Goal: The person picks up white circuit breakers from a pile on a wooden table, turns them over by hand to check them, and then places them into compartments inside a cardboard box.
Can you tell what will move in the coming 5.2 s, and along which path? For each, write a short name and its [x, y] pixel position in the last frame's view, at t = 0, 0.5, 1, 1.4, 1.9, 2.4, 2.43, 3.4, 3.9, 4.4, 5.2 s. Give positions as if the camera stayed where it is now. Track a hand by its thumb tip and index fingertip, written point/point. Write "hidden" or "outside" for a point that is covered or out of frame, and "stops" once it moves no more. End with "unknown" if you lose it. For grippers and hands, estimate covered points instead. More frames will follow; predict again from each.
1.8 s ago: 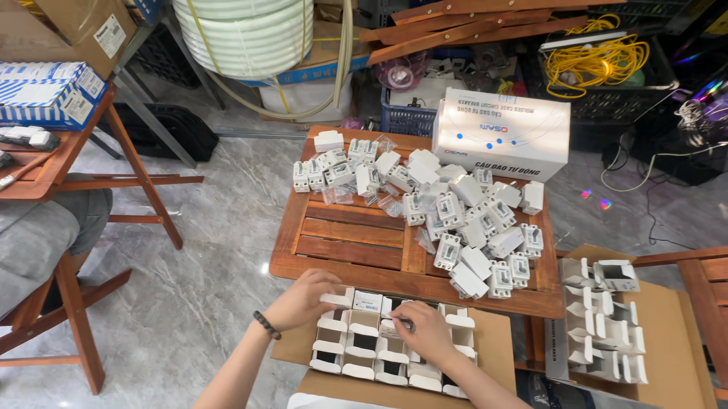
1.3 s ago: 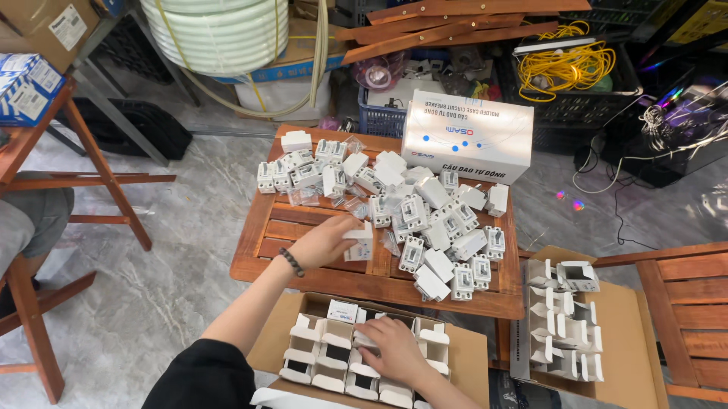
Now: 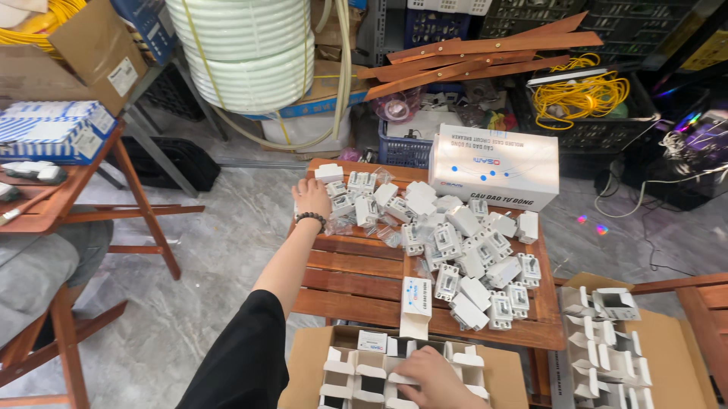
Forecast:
white circuit breaker: [331, 190] [364, 187] [436, 259] [427, 275] [429, 279] [442, 283] [442, 283] [432, 281] [438, 281] [416, 265] [402, 267]
left hand: [323, 193]/[320, 181] [363, 199]/[352, 180] [423, 270]/[421, 243] [440, 282]/[424, 252] [431, 276]/[422, 264] [425, 278]/[438, 274] [426, 279]/[438, 273] [416, 267]/[428, 262] [442, 304]/[434, 257] [415, 278]/[410, 252] [412, 280]/[396, 254]
right hand: [398, 387]/[397, 380] [425, 356]/[414, 340] [442, 282]/[456, 234] [428, 289]/[441, 260] [424, 290]/[427, 268] [432, 278]/[438, 273] [434, 280]/[438, 274] [426, 278]/[426, 270] [458, 274]/[437, 268] [429, 309]/[423, 297] [418, 330]/[412, 302]

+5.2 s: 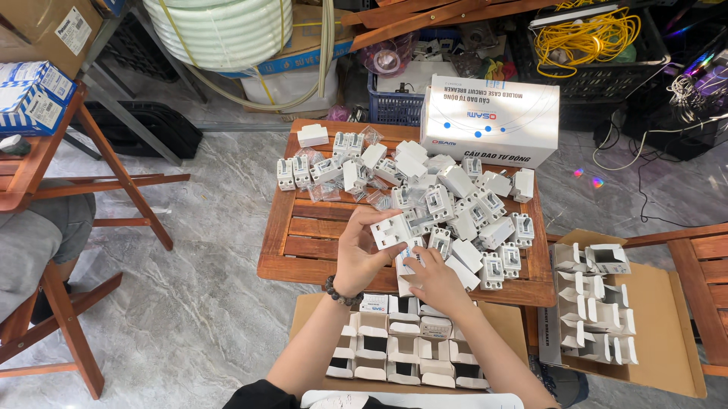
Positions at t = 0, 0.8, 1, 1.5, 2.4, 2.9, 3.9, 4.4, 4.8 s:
white circuit breaker: [392, 232] [395, 233] [403, 237] [407, 238] [398, 225] [407, 238] [412, 242] [416, 244] [428, 253]
left hand: [404, 244]/[387, 218] [404, 247]/[389, 212] [411, 252]/[394, 216] [411, 255]/[387, 227] [383, 240]/[387, 214] [379, 228]/[399, 223] [412, 266]/[415, 239] [414, 245]/[421, 244] [430, 254]/[431, 253]
right hand: [413, 290]/[407, 264] [416, 282]/[404, 263] [417, 281]/[404, 263] [416, 281]/[403, 264] [415, 282]/[410, 254] [413, 283]/[414, 257] [433, 259]/[426, 259] [412, 260]/[412, 255] [405, 266]/[416, 258]

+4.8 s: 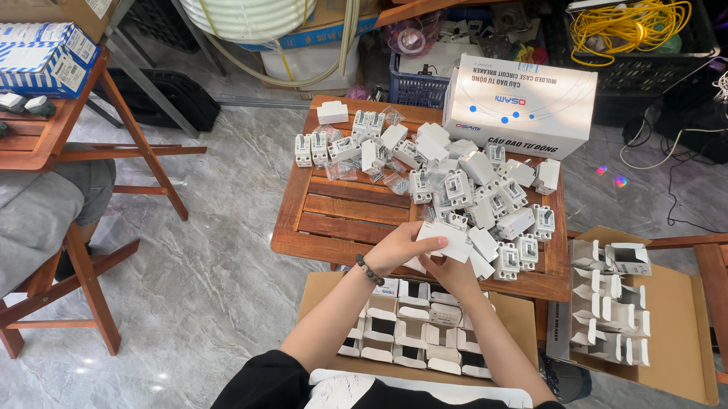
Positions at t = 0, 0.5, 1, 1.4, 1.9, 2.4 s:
white circuit breaker: [444, 240] [427, 235] [442, 248] [425, 238] [420, 241] [417, 244]
left hand: [447, 240]/[447, 240] [432, 246]/[418, 226] [446, 259]/[442, 233] [425, 255]/[422, 227] [413, 252]/[421, 230] [409, 249]/[412, 237]

